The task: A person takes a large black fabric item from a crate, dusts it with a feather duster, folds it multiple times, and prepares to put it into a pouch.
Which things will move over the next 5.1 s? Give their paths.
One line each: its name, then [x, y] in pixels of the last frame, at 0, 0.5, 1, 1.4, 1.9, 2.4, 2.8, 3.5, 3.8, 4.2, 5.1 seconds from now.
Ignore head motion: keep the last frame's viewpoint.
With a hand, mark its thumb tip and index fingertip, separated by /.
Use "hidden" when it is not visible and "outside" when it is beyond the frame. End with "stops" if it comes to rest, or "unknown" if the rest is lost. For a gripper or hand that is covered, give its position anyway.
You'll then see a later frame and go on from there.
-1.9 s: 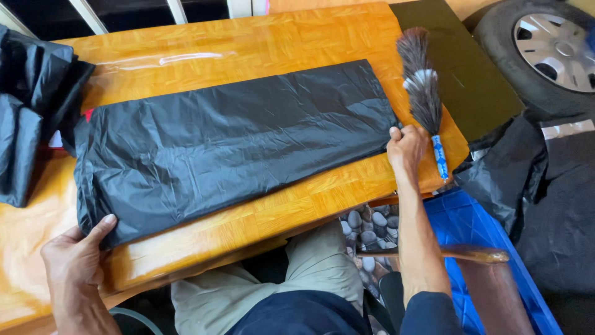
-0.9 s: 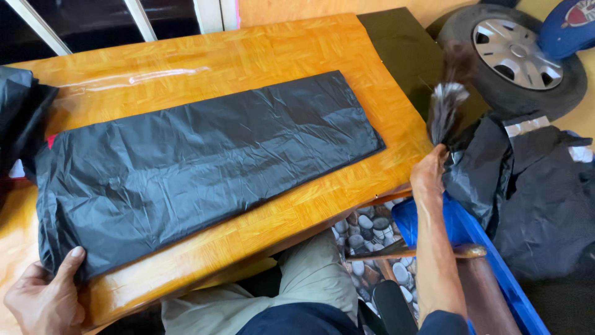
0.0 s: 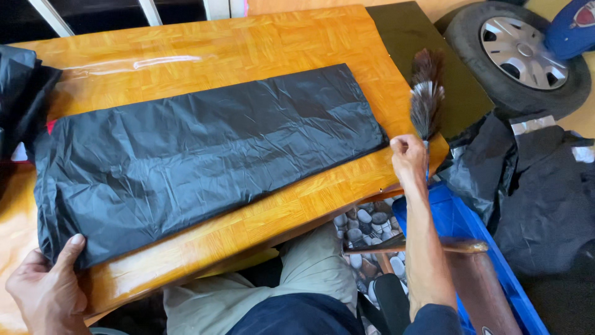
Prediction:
black fabric cover with red trim: [209, 156] [218, 144] [227, 154] [232, 149] [234, 152] [227, 179] [231, 173] [243, 168] [243, 168] [243, 168] [242, 163]
left hand: [80, 241]/[67, 264] [75, 251]/[70, 249] [75, 257]/[34, 244] [90, 256]/[83, 234] [88, 286]/[85, 239] outside [77, 148]/[70, 146] [107, 157]/[53, 125] [224, 209]/[200, 177] [159, 195]/[116, 176] [273, 232]/[256, 190]
right hand: [397, 147]/[398, 147] [371, 139]/[380, 147] [387, 151]/[386, 159] [374, 137]/[397, 137] [375, 140]/[382, 146] [437, 87]/[437, 79] [354, 91]/[356, 92] [249, 119]/[256, 90] [209, 132]/[204, 105] [215, 133]/[215, 107] [210, 136]/[218, 111]

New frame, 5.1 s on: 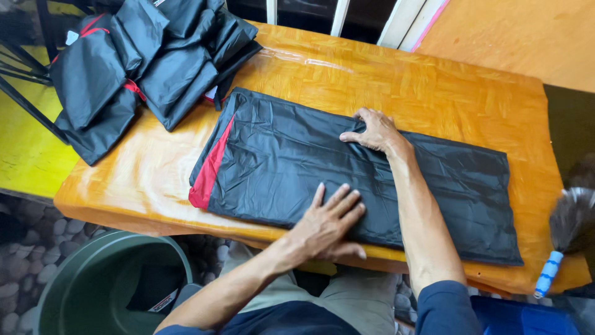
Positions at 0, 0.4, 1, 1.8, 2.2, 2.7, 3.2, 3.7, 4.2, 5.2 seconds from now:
black fabric cover with red trim: [358, 177] [354, 176] [354, 176] [344, 181] [355, 154] [352, 160] [344, 159] [347, 159] [343, 160] [342, 158]
left hand: [361, 252]/[363, 207] [374, 257]/[364, 203] [344, 231]/[344, 190] [351, 213]/[333, 205] [349, 225]/[343, 185] [350, 223]/[342, 183] [229, 81]/[232, 77] [239, 91]/[244, 75] [240, 92]/[248, 73] [236, 78]/[238, 82]
right hand: [340, 142]/[354, 124] [350, 141]/[355, 131] [357, 199]/[356, 205] [364, 201]/[360, 209] [366, 118]/[367, 114] [351, 108]/[359, 116] [352, 111]/[365, 122] [354, 113]/[366, 122] stops

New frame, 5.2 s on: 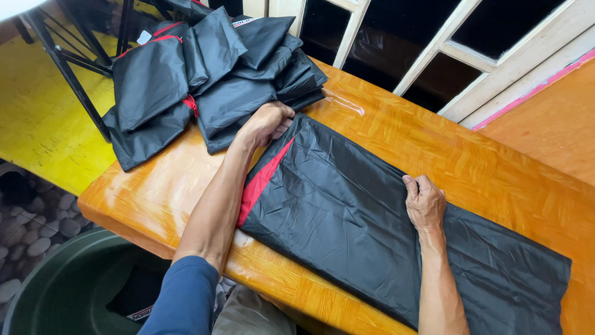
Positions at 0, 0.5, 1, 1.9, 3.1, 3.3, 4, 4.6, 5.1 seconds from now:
black fabric cover with red trim: [389, 231] [393, 230] [389, 229] [388, 233] [389, 232] [387, 230] [388, 229] [394, 232] [385, 217]
left hand: [296, 116]/[296, 119] [304, 123]/[302, 119] [288, 162]/[279, 156] [236, 225]/[233, 223] [231, 216]/[226, 204] [232, 219]/[224, 207] [226, 193]/[223, 201] [255, 201]/[243, 179] unknown

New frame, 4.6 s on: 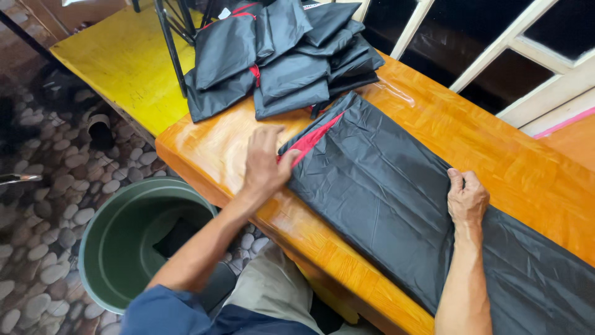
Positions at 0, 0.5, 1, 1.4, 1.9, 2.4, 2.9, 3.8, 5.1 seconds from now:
black fabric cover with red trim: [428, 219] [420, 212] [424, 213] [442, 229] [432, 217] [431, 223] [417, 215] [408, 213] [413, 213]
right hand: [454, 172]/[459, 187] [452, 171]/[458, 184] [458, 175]/[461, 188] [460, 181]/[470, 193] [452, 174]/[461, 189] [444, 169]/[450, 178] [443, 163]/[448, 175] stops

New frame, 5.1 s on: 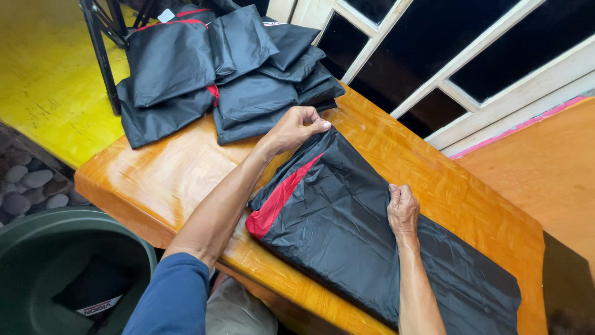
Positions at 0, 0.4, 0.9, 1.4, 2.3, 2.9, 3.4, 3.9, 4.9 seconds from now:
black fabric cover with red trim: [377, 237] [378, 237] [378, 240] [380, 240] [377, 236] [375, 234] [376, 244] [376, 242] [392, 252]
left hand: [331, 132]/[324, 134] [318, 139]/[316, 134] [320, 145]/[319, 143] [324, 138]/[321, 126] [306, 151]/[301, 152] [279, 176]/[282, 183] [316, 237]/[298, 194] [274, 216]/[262, 203] [384, 334]/[391, 263]

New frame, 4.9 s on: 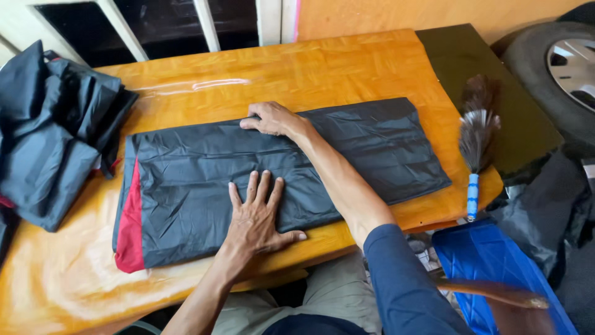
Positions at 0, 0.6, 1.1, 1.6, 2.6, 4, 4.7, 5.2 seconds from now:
black fabric cover with red trim: [279, 175] [286, 166] [290, 192] [292, 186] [302, 191] [262, 197] stops
left hand: [308, 244]/[282, 184] [319, 241]/[295, 185] [299, 251]/[294, 220] [256, 240]/[236, 225] [161, 223]/[139, 220] [291, 228]/[289, 187] [286, 224]/[288, 188] [283, 221]/[289, 191]
right hand: [245, 128]/[254, 126] [272, 124]/[265, 120] [305, 219]/[294, 221] [291, 208]/[291, 216] [296, 218]/[289, 227] [393, 191]/[382, 185] [392, 200]/[398, 192] [297, 182]/[309, 145]

